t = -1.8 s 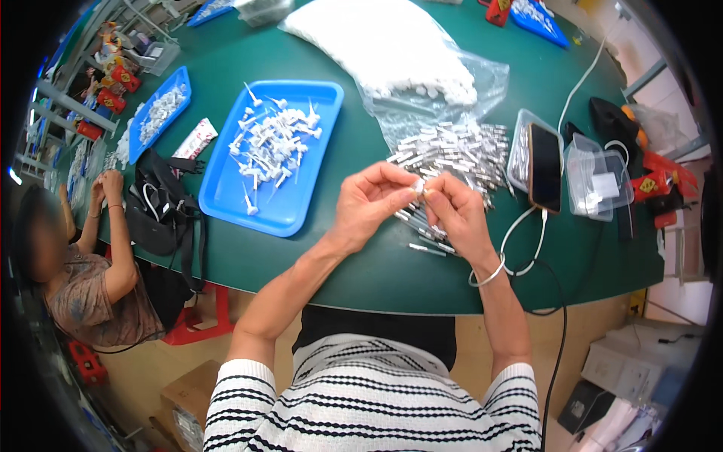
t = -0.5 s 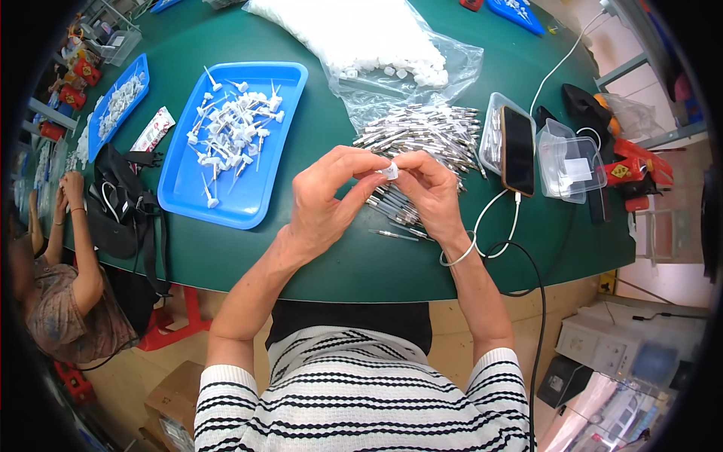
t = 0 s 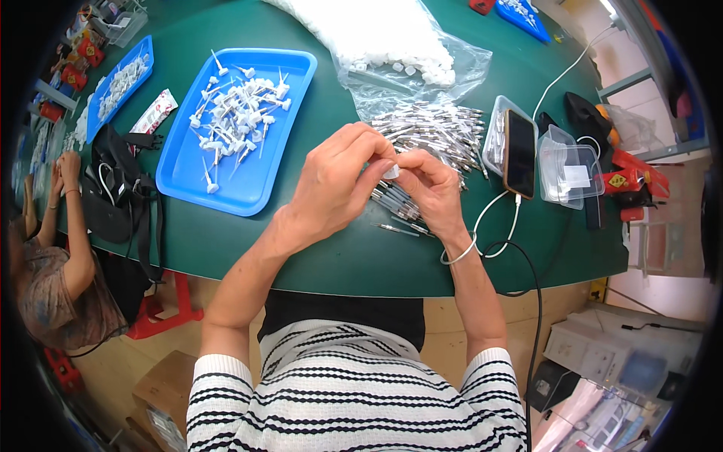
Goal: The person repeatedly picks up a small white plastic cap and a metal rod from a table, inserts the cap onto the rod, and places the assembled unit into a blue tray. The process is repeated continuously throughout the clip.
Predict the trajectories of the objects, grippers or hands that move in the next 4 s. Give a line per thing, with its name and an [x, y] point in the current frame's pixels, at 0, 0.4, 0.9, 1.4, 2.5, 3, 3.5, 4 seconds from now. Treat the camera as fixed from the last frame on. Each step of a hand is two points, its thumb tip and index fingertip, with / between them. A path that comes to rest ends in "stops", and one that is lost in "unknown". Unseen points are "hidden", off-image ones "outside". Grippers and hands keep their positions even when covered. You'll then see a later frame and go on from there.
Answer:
white plastic cap with metal rod: [391, 172] [395, 167] [396, 163] [397, 167] [395, 166] [396, 166] [392, 170] [264, 114]
left hand: [381, 160]/[383, 155] [385, 166]/[382, 157] [379, 173]/[376, 165] [383, 171]/[377, 167] [390, 177]/[379, 169] [382, 168]/[379, 174] [387, 163]/[384, 180] [271, 118]/[261, 116]
right hand: [397, 173]/[390, 164] [400, 171]/[393, 163] [400, 170]/[399, 159] [396, 174]/[399, 163] [397, 175]/[401, 161] [396, 174]/[400, 161] [394, 176]/[396, 162] [410, 227]/[410, 219]

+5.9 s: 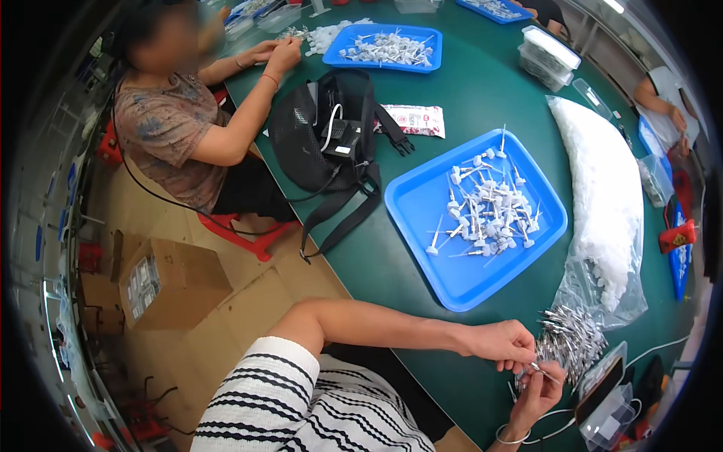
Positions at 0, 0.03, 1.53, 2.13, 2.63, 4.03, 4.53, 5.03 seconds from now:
thin metal rod: [544, 372] [545, 372] [561, 382] [582, 389] [577, 394] [568, 361] stops
left hand: [535, 358]/[524, 365] [534, 358]/[523, 366] [529, 359]/[523, 357] [596, 298]/[597, 294] [593, 277]/[597, 274] [546, 332]/[548, 330] [546, 330]/[545, 333] [546, 331]/[552, 329]
right hand: [538, 370]/[541, 366] [538, 370]/[541, 367] [559, 380]/[559, 378] [574, 386]/[578, 381] [571, 391]/[575, 385] [566, 360]/[566, 351] stops

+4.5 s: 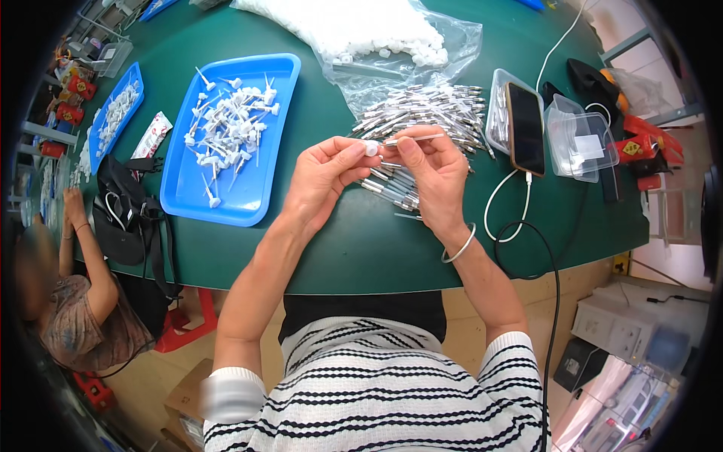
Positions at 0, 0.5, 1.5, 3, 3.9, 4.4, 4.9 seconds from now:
thin metal rod: [413, 139] [412, 142] [408, 145] [402, 151] stops
right hand: [405, 142]/[400, 137] [399, 147]/[400, 141] [394, 150]/[398, 143] [387, 154]/[398, 148] [388, 154]/[396, 145] unknown

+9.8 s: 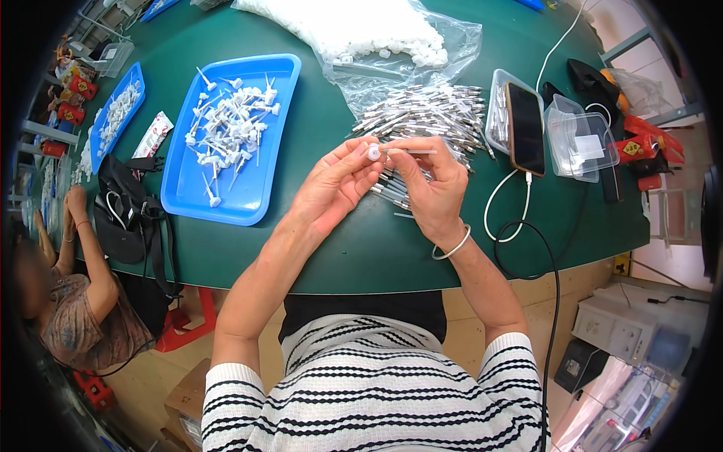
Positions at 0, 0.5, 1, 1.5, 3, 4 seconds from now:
thin metal rod: [410, 151] [406, 152] [406, 146] [405, 145] [399, 151] [389, 157]
right hand: [392, 155]/[397, 146] [388, 156]/[396, 147] [393, 150]/[399, 147] [393, 151]/[399, 146] [384, 155]/[386, 152] [388, 161]/[382, 154]

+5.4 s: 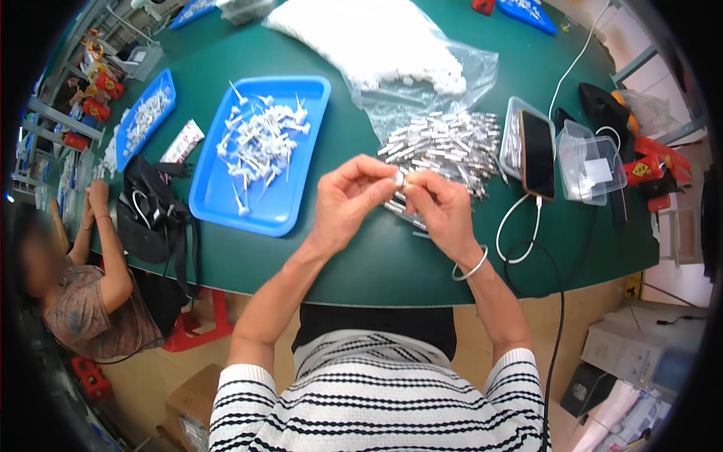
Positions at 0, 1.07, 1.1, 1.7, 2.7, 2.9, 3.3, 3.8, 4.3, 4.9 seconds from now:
left hand: [390, 184]/[394, 173] [395, 184]/[391, 167] [395, 184]/[392, 167] [392, 182]/[392, 170] [385, 172]/[390, 164] [382, 169]/[390, 164] [381, 170]/[386, 165] [384, 176]/[389, 164] stops

